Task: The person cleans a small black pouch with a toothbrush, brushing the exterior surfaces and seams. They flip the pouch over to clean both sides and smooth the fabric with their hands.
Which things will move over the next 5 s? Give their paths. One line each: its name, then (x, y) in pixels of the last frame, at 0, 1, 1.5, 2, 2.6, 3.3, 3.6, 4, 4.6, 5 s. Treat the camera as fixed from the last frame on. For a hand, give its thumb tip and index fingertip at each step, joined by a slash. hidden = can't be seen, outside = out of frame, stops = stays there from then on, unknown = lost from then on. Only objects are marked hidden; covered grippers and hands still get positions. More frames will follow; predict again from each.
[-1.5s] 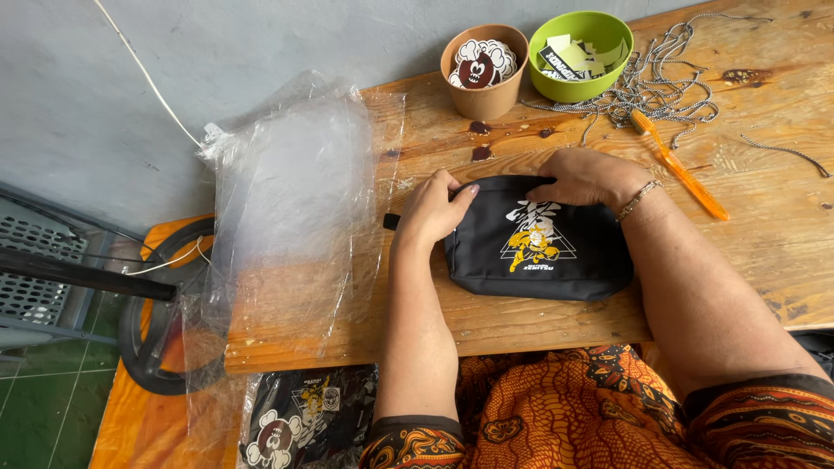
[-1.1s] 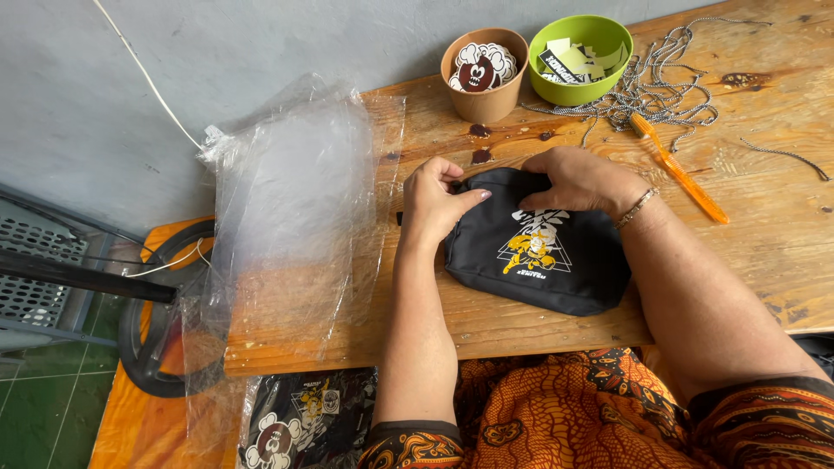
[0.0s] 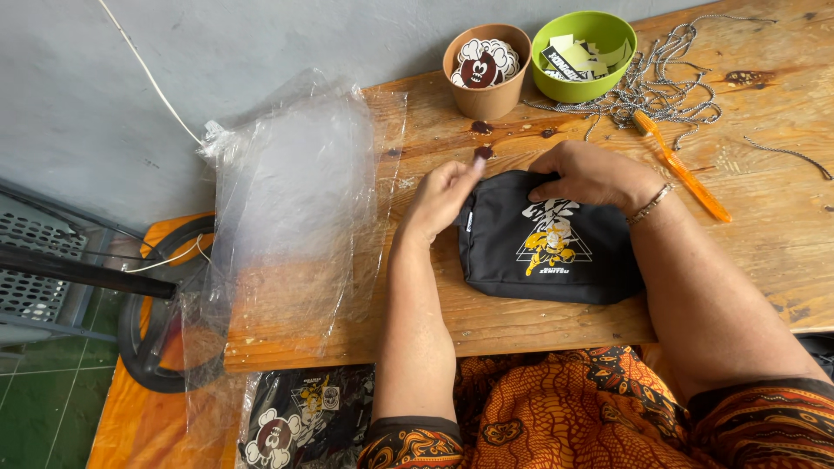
black zippered pouch with printed graphic: (551, 238) (552, 245) (545, 252) (540, 248) (538, 242) (533, 233) (524, 237) (524, 243) (495, 239) (492, 237)
left hand: (481, 166)/(478, 174) (499, 214)/(497, 211) (476, 198)/(472, 199) (518, 210)/(501, 190) (495, 192)/(498, 178) (485, 184)/(485, 180) (482, 184)/(483, 172) (479, 194)/(480, 181) (505, 195)/(502, 185) (507, 193)/(497, 188)
right hand: (532, 197)/(535, 196) (533, 207)/(526, 204) (532, 213)/(533, 210) (518, 203)/(517, 198) (522, 200)/(528, 193) (560, 195)/(561, 176) (535, 202)/(551, 197) (550, 207)/(562, 202) (522, 203)/(514, 173) (559, 179)/(547, 172)

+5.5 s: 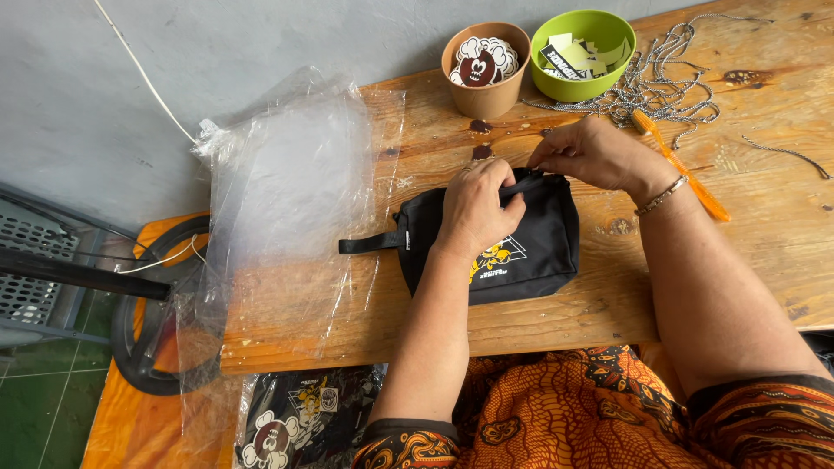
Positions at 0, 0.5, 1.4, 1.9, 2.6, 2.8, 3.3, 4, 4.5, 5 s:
black zippered pouch with printed graphic: (494, 237) (496, 246) (497, 251) (497, 245) (513, 230) (508, 225) (505, 220) stops
left hand: (519, 196)/(507, 190) (524, 200)/(516, 192) (511, 186)/(501, 173) (497, 193)/(475, 184) (485, 183)/(483, 185) (477, 178)/(472, 184) (477, 176)/(469, 166) (528, 173)/(510, 158) (532, 194)/(508, 166) (529, 197)/(501, 169)
right hand: (539, 167)/(532, 163) (539, 185)/(527, 180) (524, 201)/(536, 199) (514, 199)/(516, 180) (529, 179)/(530, 161) (477, 184)/(492, 149) (505, 201)/(529, 154) (505, 251)/(502, 201) (514, 254)/(510, 201) (523, 250)/(519, 199)

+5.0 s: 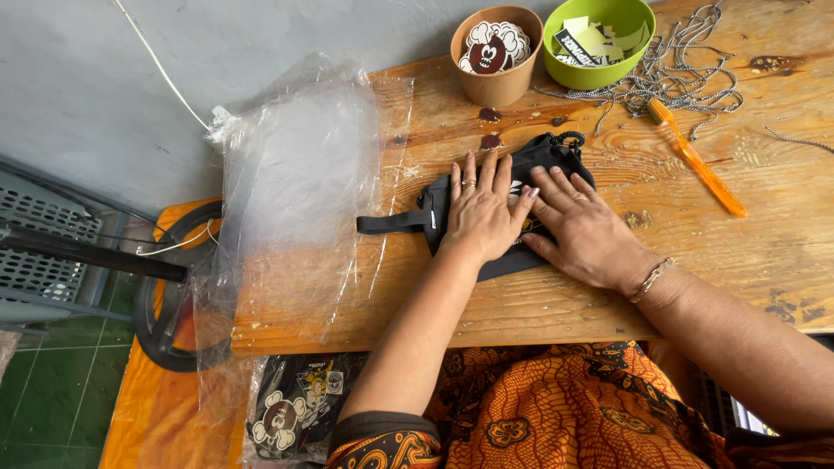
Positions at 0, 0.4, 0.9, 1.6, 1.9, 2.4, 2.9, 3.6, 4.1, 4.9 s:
black zippered pouch with printed graphic: (508, 208) (507, 210) (510, 210) (514, 209) (519, 210) (526, 195) (529, 194) (521, 195) stops
orange toothbrush: (697, 160) (697, 160) (697, 160) (697, 160) (697, 160) (697, 160) (697, 160) (685, 169) (574, 157) (612, 173)
left hand: (533, 188)/(507, 159) (544, 199)/(505, 162) (544, 239)/(498, 160) (545, 246)/(512, 161) (549, 247)/(520, 160) (547, 240)/(528, 149) (578, 229)/(542, 161) (531, 198)/(504, 159) (534, 199)/(495, 161) (537, 202)/(487, 154)
right hand: (526, 242)/(524, 190) (536, 235)/(533, 180) (489, 249)/(497, 183) (496, 230)/(519, 170) (509, 213)/(559, 149) (496, 231)/(517, 169) (530, 206)/(549, 160) (667, 162)/(668, 159) (570, 169)/(562, 151) (610, 172)/(638, 174)

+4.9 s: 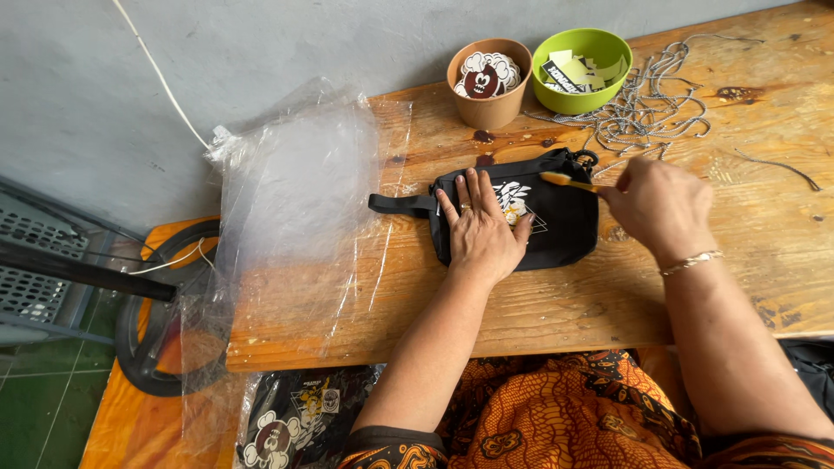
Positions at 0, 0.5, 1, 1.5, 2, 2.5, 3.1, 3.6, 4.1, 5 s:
orange toothbrush: (599, 190) (558, 176) (584, 191) (590, 234) (611, 215) (620, 160) (619, 146) (589, 174) (581, 174) (534, 174)
left hand: (531, 217)/(482, 173) (531, 213)/(498, 174) (487, 180)/(487, 163) (523, 195)/(512, 176) (524, 196)/(507, 171) (547, 230)/(486, 169) (552, 230)/(504, 174) (551, 231)/(502, 173) (551, 231)/(476, 165) (548, 232)/(476, 159)
right hand: (598, 190)/(623, 192) (579, 183)/(579, 182) (588, 190)/(598, 192) (608, 233)/(612, 232) (633, 217)/(629, 215) (629, 165)/(634, 161) (625, 156)/(636, 149) (599, 169)/(605, 172) (581, 180)/(586, 170) (545, 175)/(537, 178)

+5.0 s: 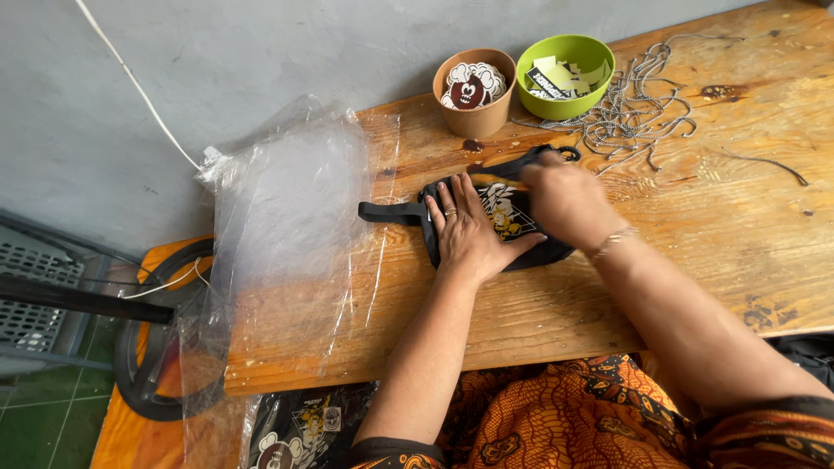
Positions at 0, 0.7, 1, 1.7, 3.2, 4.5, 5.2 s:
black zippered pouch with printed graphic: (502, 215) (502, 219) (501, 217) (481, 208) (482, 209) (515, 219) (516, 219)
orange toothbrush: (521, 185) (553, 188) (534, 231) (580, 170) (569, 193) (611, 180) (546, 191)
left hand: (537, 242)/(462, 173) (487, 188)/(461, 180) (475, 185)/(462, 173) (492, 209)/(474, 179) (493, 209)/(474, 181) (541, 235)/(469, 173) (499, 194)/(462, 174)
right hand: (533, 185)/(524, 188) (569, 192)/(565, 188) (538, 229)/(534, 227) (604, 174)/(601, 169) (573, 197)/(575, 191) (629, 181)/(627, 185) (563, 193)/(555, 187)

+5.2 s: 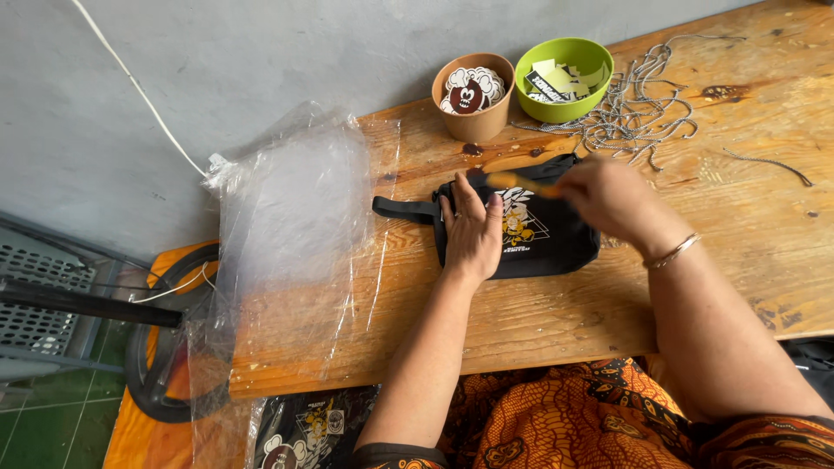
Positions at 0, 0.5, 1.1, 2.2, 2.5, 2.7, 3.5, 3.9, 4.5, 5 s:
black zippered pouch with printed graphic: (517, 219) (516, 218) (515, 216) (503, 241) (516, 214) (517, 220) (528, 222) stops
orange toothbrush: (547, 190) (573, 235) (614, 144) (577, 193) (624, 131) (627, 149) (589, 147) (528, 196) (527, 202) (578, 181)
left hand: (499, 194)/(463, 175) (485, 194)/(476, 164) (513, 205)/(499, 184) (556, 204)/(512, 194) (462, 201)/(463, 172) (446, 204)/(457, 177) (552, 225)/(536, 198) (548, 242)/(522, 217) (542, 241)/(494, 203) (553, 235)/(491, 207)
right hand: (565, 192)/(556, 186) (589, 230)/(582, 234) (624, 149)/(634, 156) (549, 224)/(544, 213) (598, 118)/(599, 129) (631, 123)/(599, 140) (588, 155)/(579, 131) (525, 199)/(511, 204) (528, 204)/(504, 201) (575, 179)/(562, 175)

